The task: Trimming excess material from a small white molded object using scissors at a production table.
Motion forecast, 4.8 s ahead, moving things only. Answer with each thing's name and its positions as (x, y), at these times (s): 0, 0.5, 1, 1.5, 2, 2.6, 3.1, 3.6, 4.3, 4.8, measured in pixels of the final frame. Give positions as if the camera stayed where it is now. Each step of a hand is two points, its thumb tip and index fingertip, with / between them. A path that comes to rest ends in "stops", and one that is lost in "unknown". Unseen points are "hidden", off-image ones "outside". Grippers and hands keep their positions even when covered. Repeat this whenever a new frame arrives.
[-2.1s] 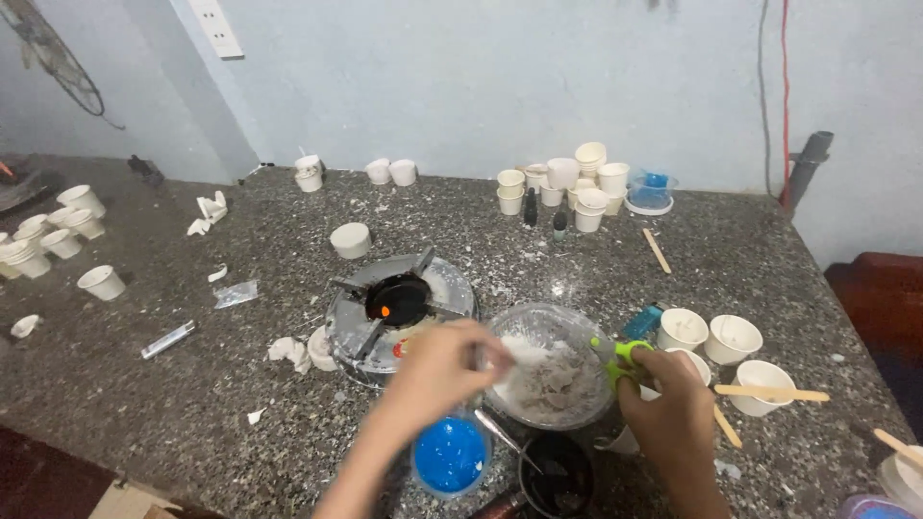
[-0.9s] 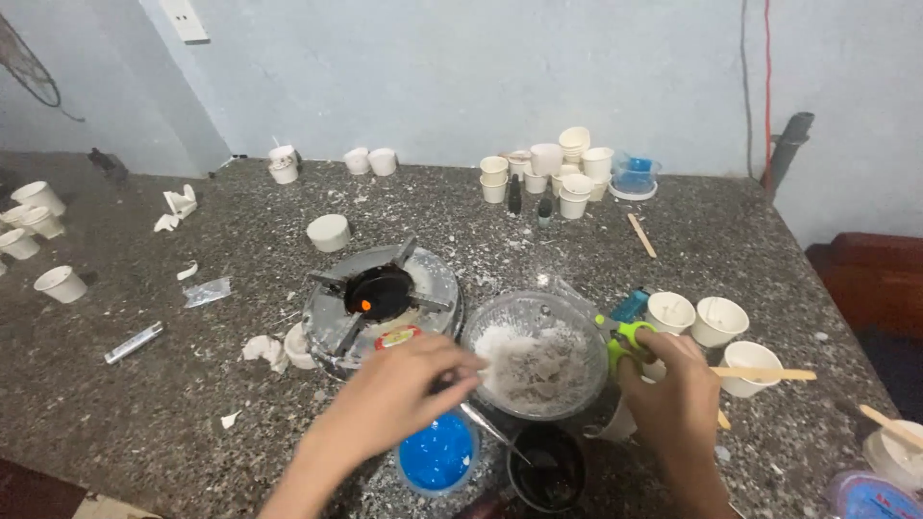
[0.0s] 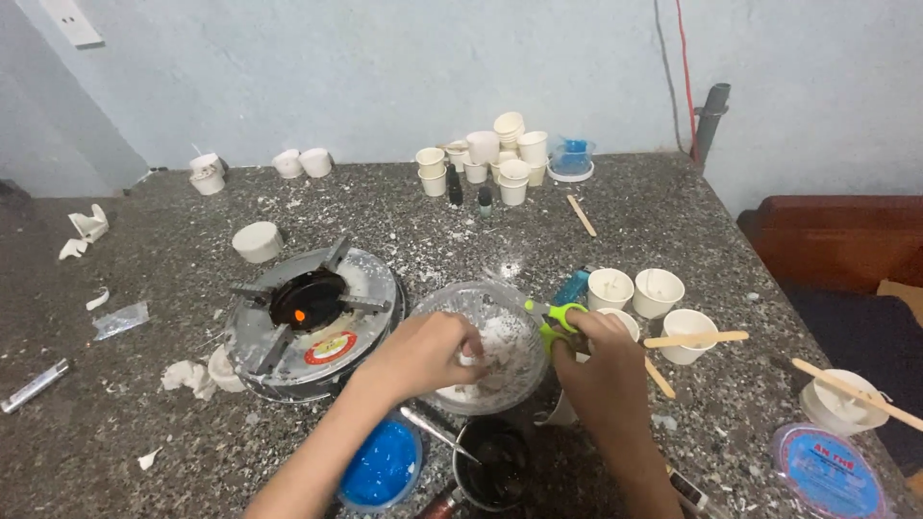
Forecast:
green-handled scissors: (545, 317) (545, 324) (509, 337) (506, 342) (506, 345) (505, 348) stops
small white molded piece: (470, 356) (474, 329) (458, 301) (454, 305) (453, 308) stops
left hand: (480, 375)/(479, 370) (477, 346)/(478, 328) (453, 316)/(452, 299) (451, 318)/(456, 304) stops
right hand: (560, 340)/(559, 330) (560, 350)/(558, 334) (526, 375)/(529, 367) (524, 375)/(540, 383) (531, 374)/(560, 389) (524, 383)/(551, 394) (526, 382)/(556, 390) (529, 375)/(560, 394) (523, 385)/(556, 399) (519, 384)/(555, 399)

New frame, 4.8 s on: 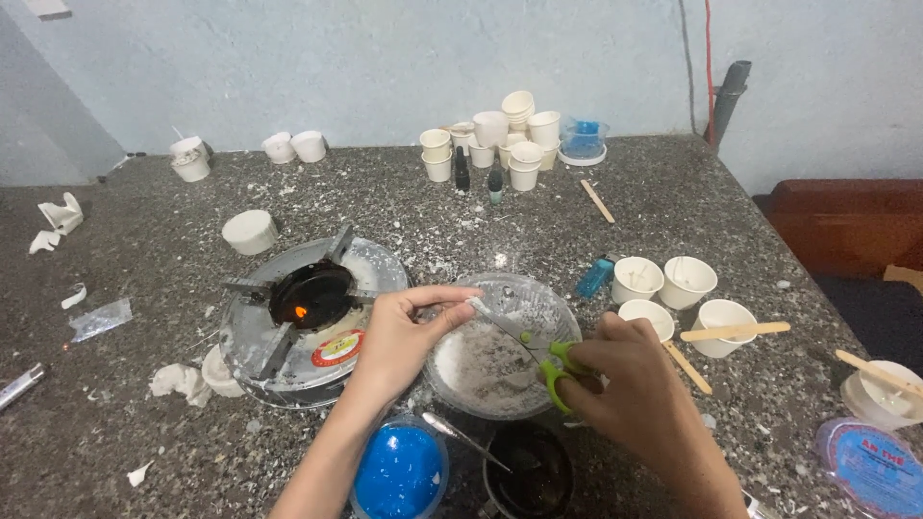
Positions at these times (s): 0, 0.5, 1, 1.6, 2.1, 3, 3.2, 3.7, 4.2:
left hand: (475, 309)/(481, 294) (477, 311)/(481, 295) (478, 312)/(482, 294) (473, 311)/(477, 283) (475, 313)/(481, 286) (469, 309)/(476, 285) (465, 313)/(474, 287) (457, 325)/(466, 295) (458, 326)/(465, 299)

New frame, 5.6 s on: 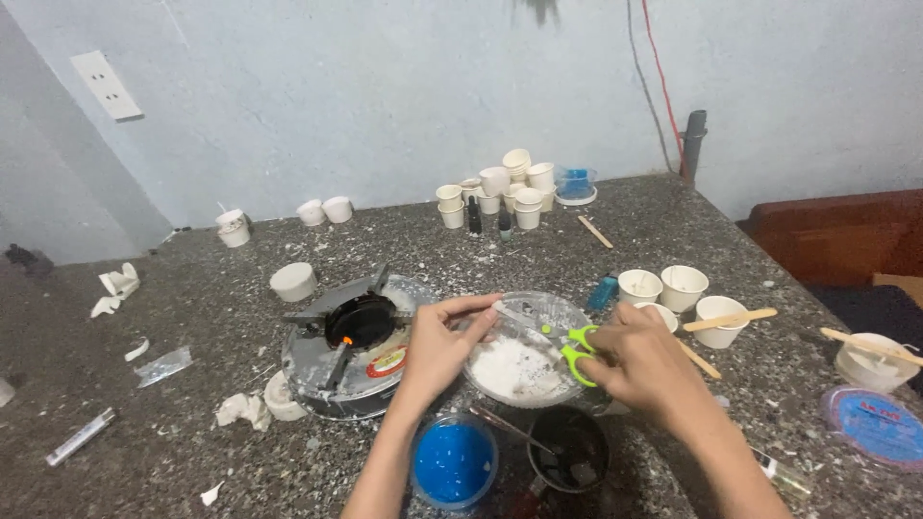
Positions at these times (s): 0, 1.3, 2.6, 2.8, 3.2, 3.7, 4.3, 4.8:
right hand: (584, 364)/(607, 371) (579, 370)/(603, 370) (584, 359)/(606, 375) (576, 373)/(606, 371) (575, 373)/(607, 375) (580, 361)/(605, 370) (571, 380)/(599, 378) (571, 377)/(598, 379)

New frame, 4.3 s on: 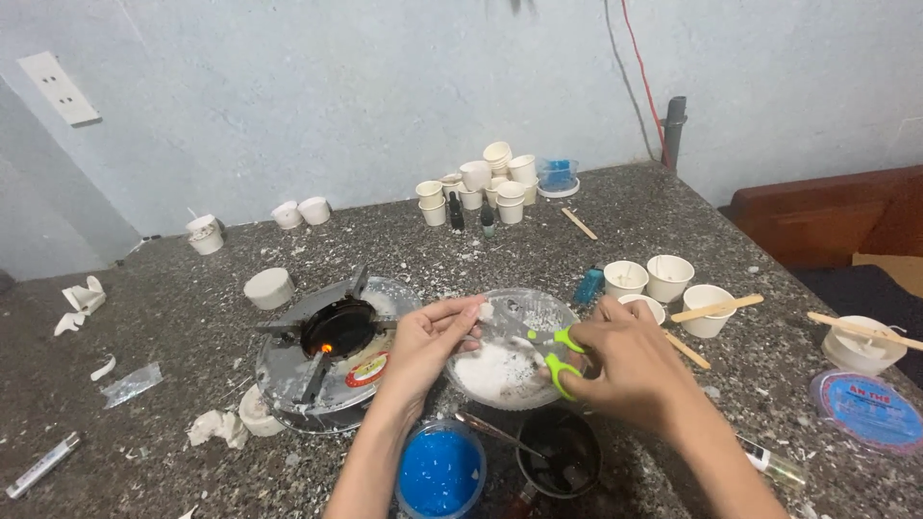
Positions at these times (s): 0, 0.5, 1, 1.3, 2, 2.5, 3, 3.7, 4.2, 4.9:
left hand: (474, 307)/(481, 298) (472, 307)/(475, 299) (472, 304)/(475, 292) (472, 306)/(475, 294) (470, 303)/(476, 291) (476, 307)/(479, 293) (475, 311)/(478, 294) (478, 313)/(478, 294) (487, 322)/(490, 296) (478, 308)/(480, 290)
right hand: (559, 379)/(587, 376) (558, 377)/(586, 377) (565, 369)/(592, 377) (559, 364)/(595, 372) (565, 368)/(599, 376) (562, 371)/(596, 378) (563, 367)/(600, 380) (560, 371)/(601, 376) stops

